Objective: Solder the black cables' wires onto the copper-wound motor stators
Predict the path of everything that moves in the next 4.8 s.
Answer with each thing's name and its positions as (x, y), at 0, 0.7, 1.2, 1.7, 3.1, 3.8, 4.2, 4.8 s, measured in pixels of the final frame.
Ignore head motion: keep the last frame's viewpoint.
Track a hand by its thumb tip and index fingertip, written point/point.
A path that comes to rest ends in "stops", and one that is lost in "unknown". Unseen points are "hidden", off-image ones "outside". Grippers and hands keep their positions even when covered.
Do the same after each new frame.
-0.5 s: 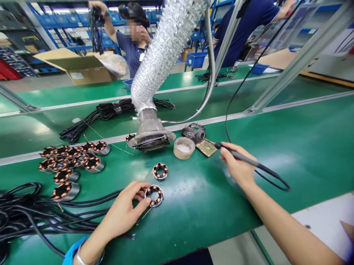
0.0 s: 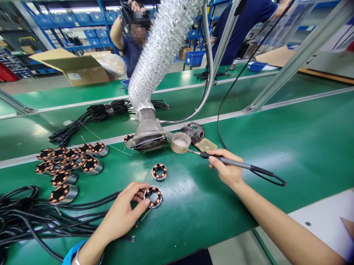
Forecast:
soldering iron with gray handle: (218, 159) (179, 196) (170, 196) (171, 197) (178, 198) (178, 194) (166, 199) (152, 206)
copper-wound motor stator: (153, 197) (151, 200) (157, 199) (159, 200) (167, 201) (160, 206) (148, 203) hidden
black power cable: hidden hidden hidden hidden outside (145, 206) (139, 203) (136, 206)
left hand: (148, 197)/(152, 188) (139, 194)/(134, 203) (150, 200)/(144, 206) (156, 215)/(151, 222) outside (148, 199)/(150, 203) (145, 197)/(148, 206) (145, 201)/(143, 212)
right hand: (208, 155)/(206, 152) (170, 204)/(166, 198) (159, 206)/(157, 193) (161, 206)/(158, 194) (164, 203)/(161, 191) (163, 199)/(161, 194) (154, 201)/(152, 197) (147, 206)/(137, 207)

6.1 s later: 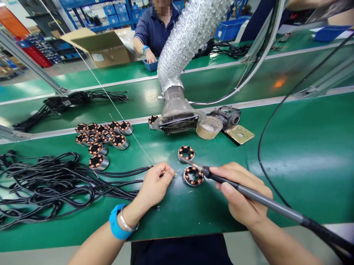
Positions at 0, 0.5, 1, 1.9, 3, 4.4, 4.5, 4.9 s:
soldering iron with gray handle: (232, 185) (235, 176) (234, 178) (229, 197) (233, 192) (199, 184) (203, 184) (238, 187)
right hand: (222, 183)/(214, 169) (221, 171)/(214, 169) (219, 174)/(213, 170) (215, 194)/(205, 185) (223, 192)/(211, 172) (188, 176)/(179, 172) (193, 175)/(184, 172) (220, 181)/(213, 174)

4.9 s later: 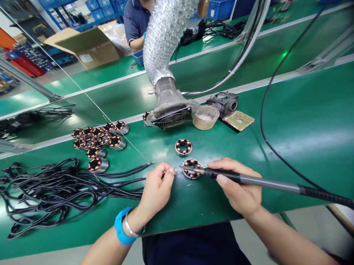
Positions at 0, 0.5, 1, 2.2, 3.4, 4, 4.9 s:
soldering iron with gray handle: (235, 177) (231, 179) (238, 193) (192, 182) (195, 179) (240, 193) (232, 208)
right hand: (217, 174)/(209, 167) (213, 178)/(206, 171) (220, 191)/(210, 180) (182, 173)/(174, 176) (184, 171)/(176, 169) (217, 187)/(207, 173) (212, 198)/(198, 190)

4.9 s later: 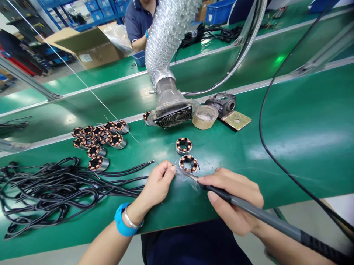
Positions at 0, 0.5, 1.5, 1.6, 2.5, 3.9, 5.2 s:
soldering iron with gray handle: (232, 200) (238, 198) (246, 145) (241, 152) (202, 172) (208, 150) (203, 165)
copper-wound motor stator: (188, 165) (188, 165) (188, 165) (188, 165) (186, 164) (204, 203) (204, 203)
copper-wound motor stator: (184, 146) (184, 146) (184, 146) (184, 146) (184, 146) (183, 147) (187, 164)
black power cable: (167, 170) (167, 170) (167, 169) (167, 169) (167, 175) (180, 220) (180, 220)
left hand: (175, 166)/(170, 176) (174, 167)/(169, 177) (175, 166)/(170, 177) (174, 166)/(170, 177) (181, 171)/(184, 180) unknown
right hand: (213, 192)/(200, 184) (221, 192)/(208, 181) (228, 138)/(227, 126) (224, 146)/(220, 135) (188, 170)/(182, 166) (194, 153)/(197, 141) (188, 173)/(188, 154)

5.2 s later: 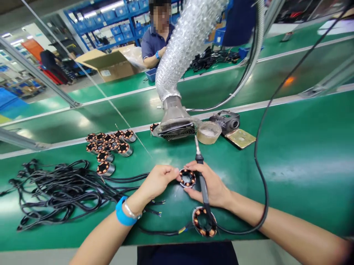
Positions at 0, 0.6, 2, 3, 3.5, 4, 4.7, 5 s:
soldering iron with gray handle: (202, 181) (203, 186) (202, 180) (199, 177) (196, 182) (195, 182) (196, 179) (196, 178)
black power cable: hidden (153, 208) (140, 186) (169, 180) (170, 179) (171, 178) (169, 177) (169, 175)
left hand: (180, 174)/(178, 185) (159, 192)/(165, 197) (145, 189)/(141, 198) (175, 173)/(175, 187) (176, 173)/(175, 190) (176, 176)/(174, 187) (175, 173)/(174, 180) (174, 172)/(174, 179)
right hand: (188, 188)/(188, 169) (186, 188)/(187, 171) (192, 186)/(191, 169) (183, 176)/(183, 167) (181, 180)/(180, 173) (182, 181)/(180, 173) (179, 176)/(181, 167) (178, 177)/(181, 168)

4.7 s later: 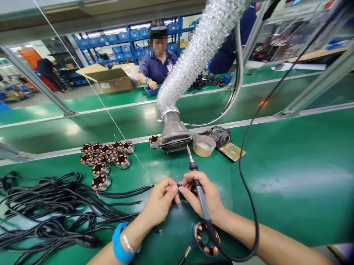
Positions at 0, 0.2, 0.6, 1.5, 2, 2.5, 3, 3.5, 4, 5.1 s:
soldering iron with gray handle: (200, 190) (199, 189) (199, 189) (197, 196) (198, 195) (195, 205) (197, 198) (196, 202) (224, 191) (220, 180)
black power cable: (172, 188) (172, 186) (172, 186) (172, 186) (171, 187) (171, 190) (170, 195) (167, 199) (166, 185) (165, 178)
right hand: (182, 187)/(185, 178) (182, 188)/(185, 179) (183, 188)/(185, 178) (185, 199)/(183, 188) (182, 199)/(182, 184) (181, 199)/(178, 195) (187, 195)/(179, 191) (186, 198)/(178, 195) (208, 182)/(204, 173) (204, 177)/(200, 173)

